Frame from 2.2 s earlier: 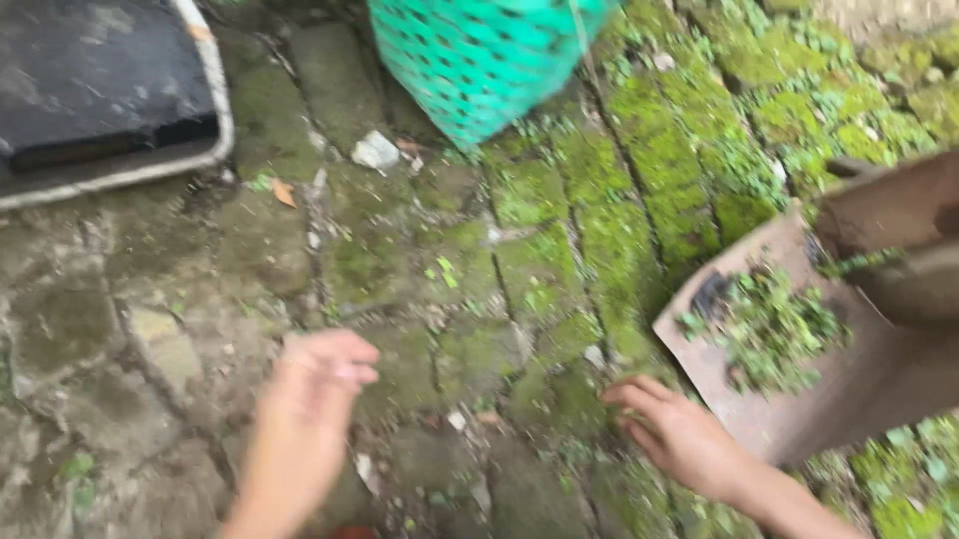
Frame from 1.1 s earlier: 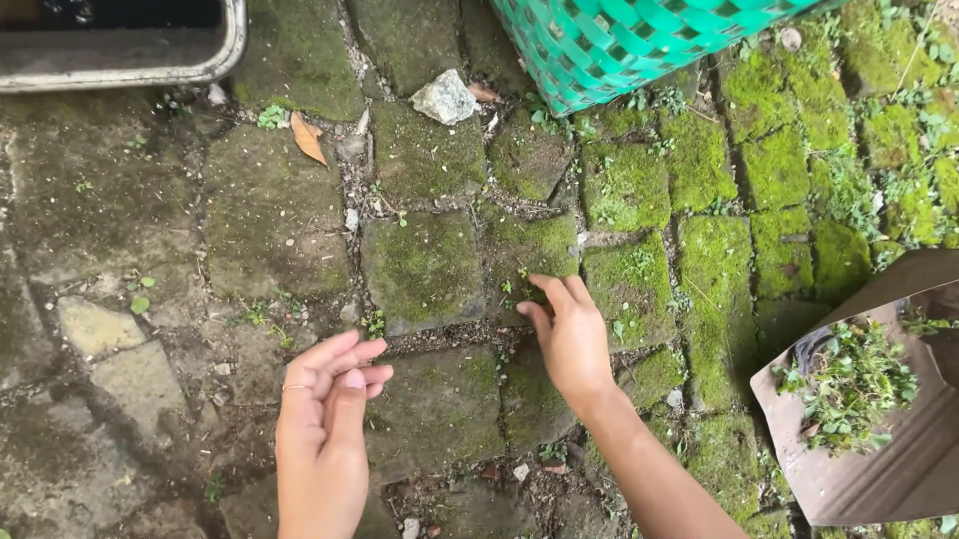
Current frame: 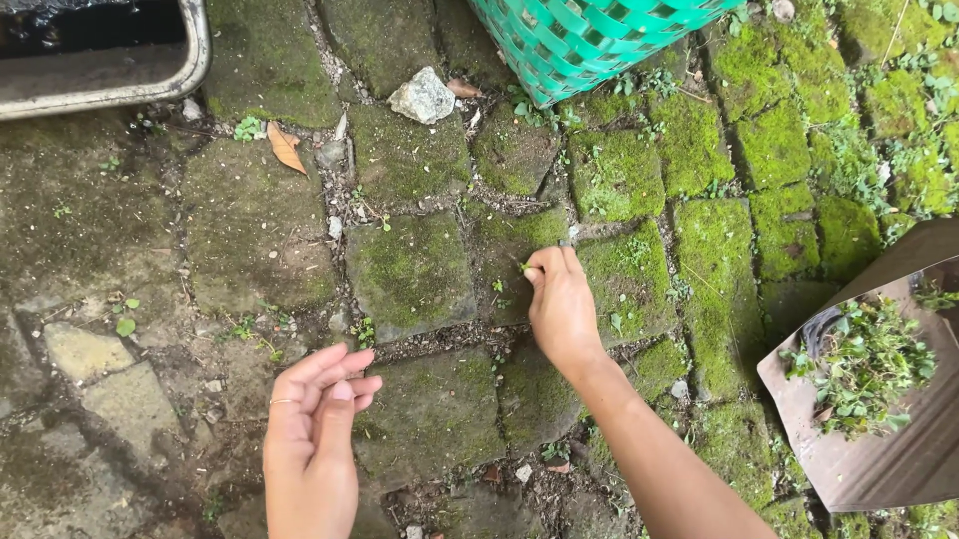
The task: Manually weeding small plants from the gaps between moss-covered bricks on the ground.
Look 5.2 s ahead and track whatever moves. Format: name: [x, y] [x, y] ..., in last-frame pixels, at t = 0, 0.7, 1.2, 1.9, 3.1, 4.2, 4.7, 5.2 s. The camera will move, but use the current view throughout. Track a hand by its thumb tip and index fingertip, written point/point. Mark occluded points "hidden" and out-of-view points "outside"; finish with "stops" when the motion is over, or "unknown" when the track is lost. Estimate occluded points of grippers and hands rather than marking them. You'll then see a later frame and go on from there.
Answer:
small green weed sprigs: [526, 268] [548, 287] [565, 301] hidden hidden hidden hidden hidden
left hand: [339, 384]/[341, 351] [324, 381]/[323, 348] [333, 369]/[328, 342] [398, 374]/[401, 348] [426, 356]/[435, 332] [379, 348]/[379, 339] unknown
right hand: [533, 269]/[537, 266] [505, 291]/[511, 284] [577, 293]/[573, 296] [552, 425]/[572, 422] [644, 485]/[654, 489] [696, 443]/[697, 452] [905, 456]/[901, 458] outside

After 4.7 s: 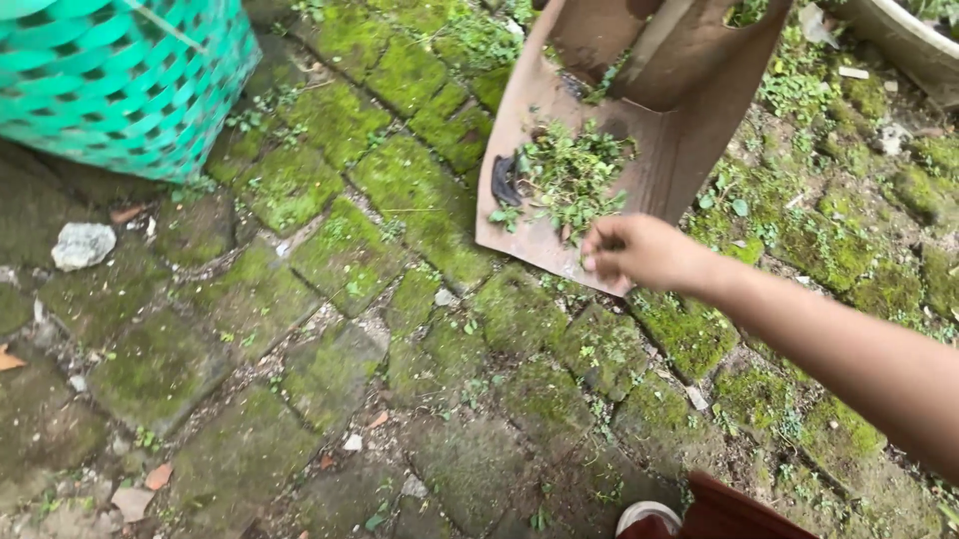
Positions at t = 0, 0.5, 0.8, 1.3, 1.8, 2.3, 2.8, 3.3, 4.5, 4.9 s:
right hand: [587, 266]/[590, 268] [622, 206]/[618, 158] [663, 362]/[649, 337] [685, 394]/[674, 371] [678, 388]/[667, 367] [683, 386]/[670, 370] [644, 390]/[638, 372] [624, 392]/[625, 387] [597, 373]/[598, 379] [609, 343]/[608, 348]

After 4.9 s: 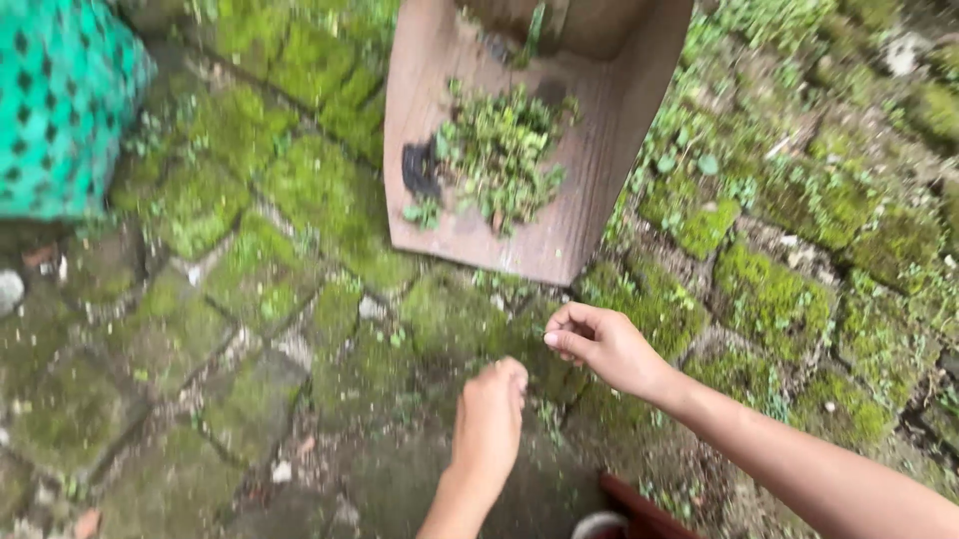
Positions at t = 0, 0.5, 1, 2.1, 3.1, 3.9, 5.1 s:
left hand: [515, 378]/[517, 383] [538, 204]/[535, 186] [492, 254]/[472, 223] [668, 379]/[654, 360] [664, 365]/[668, 368] [605, 338]/[615, 341] [364, 327]/[363, 326]
right hand: [551, 334]/[553, 338] [548, 221]/[549, 200] [630, 237]/[619, 216] [656, 358]/[655, 356] [696, 410]/[692, 398] [645, 343]/[647, 340] [491, 267]/[479, 257]

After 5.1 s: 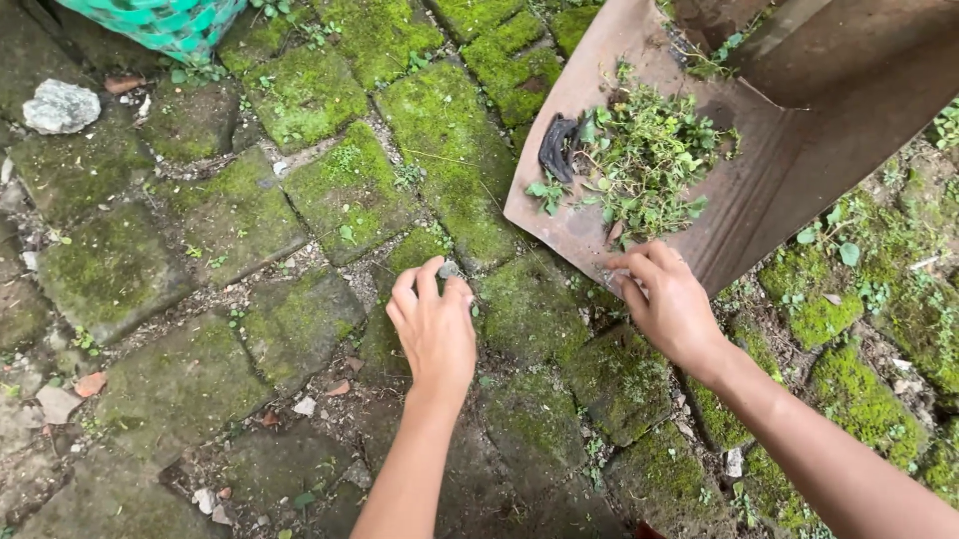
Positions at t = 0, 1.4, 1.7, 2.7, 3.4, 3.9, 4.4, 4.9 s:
left hand: [465, 300]/[464, 299] [385, 295]/[379, 280] [368, 236]/[369, 219] [377, 163]/[380, 151] [377, 166]/[377, 163] [385, 164]/[383, 146] [409, 166]/[409, 171] [581, 148]/[566, 102]
right hand: [621, 282]/[610, 267] [597, 268]/[602, 270] [654, 204]/[669, 152] [648, 234]/[649, 191] [658, 240]/[659, 199] [657, 242]/[659, 200] [662, 246]/[666, 204] [669, 253]/[674, 212]

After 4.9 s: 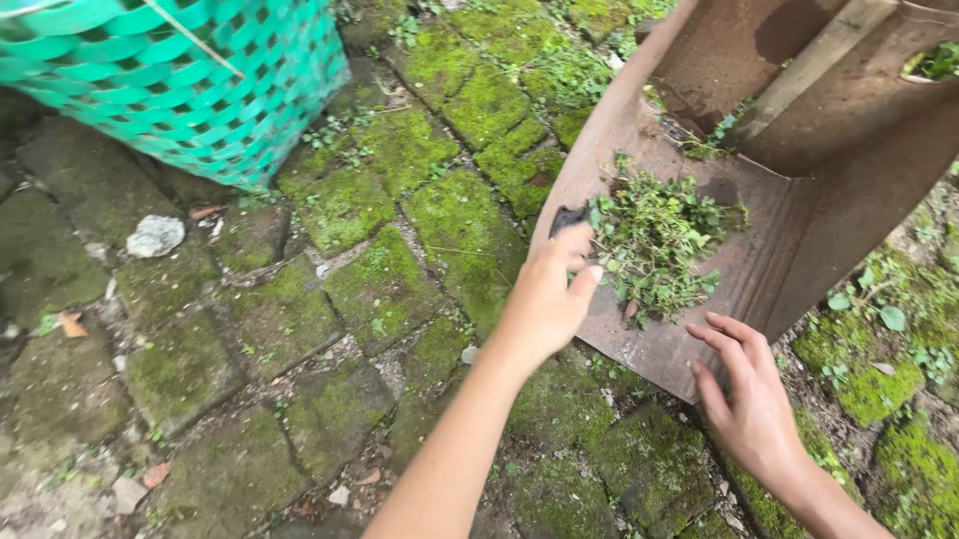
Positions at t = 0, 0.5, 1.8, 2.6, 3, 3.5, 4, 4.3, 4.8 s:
left hand: [597, 271]/[582, 229] [372, 337]/[361, 315] outside outside outside outside outside outside outside
right hand: [694, 368]/[695, 327] [700, 372]/[699, 330] [492, 479]/[466, 459] outside outside outside outside outside outside

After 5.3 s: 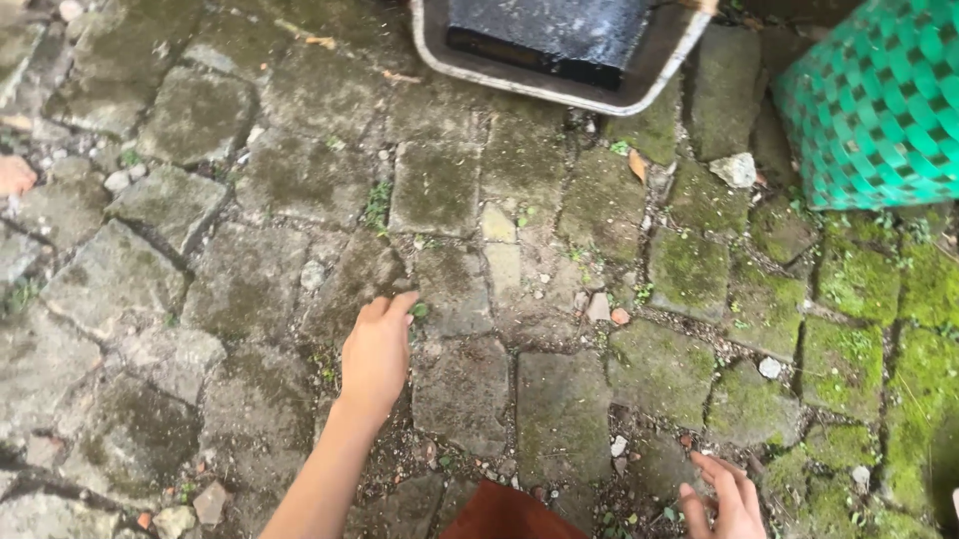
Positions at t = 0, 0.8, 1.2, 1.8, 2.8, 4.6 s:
left hand: [406, 319]/[409, 299] [406, 339]/[417, 314] [406, 350]/[416, 333] [366, 299]/[369, 298] [384, 263]/[381, 263] [371, 220]/[373, 218]
right hand: [686, 488]/[698, 457] [670, 502]/[681, 476] [665, 500]/[673, 472] [679, 509]/[687, 480] [660, 509]/[670, 482] [674, 484]/[657, 474]

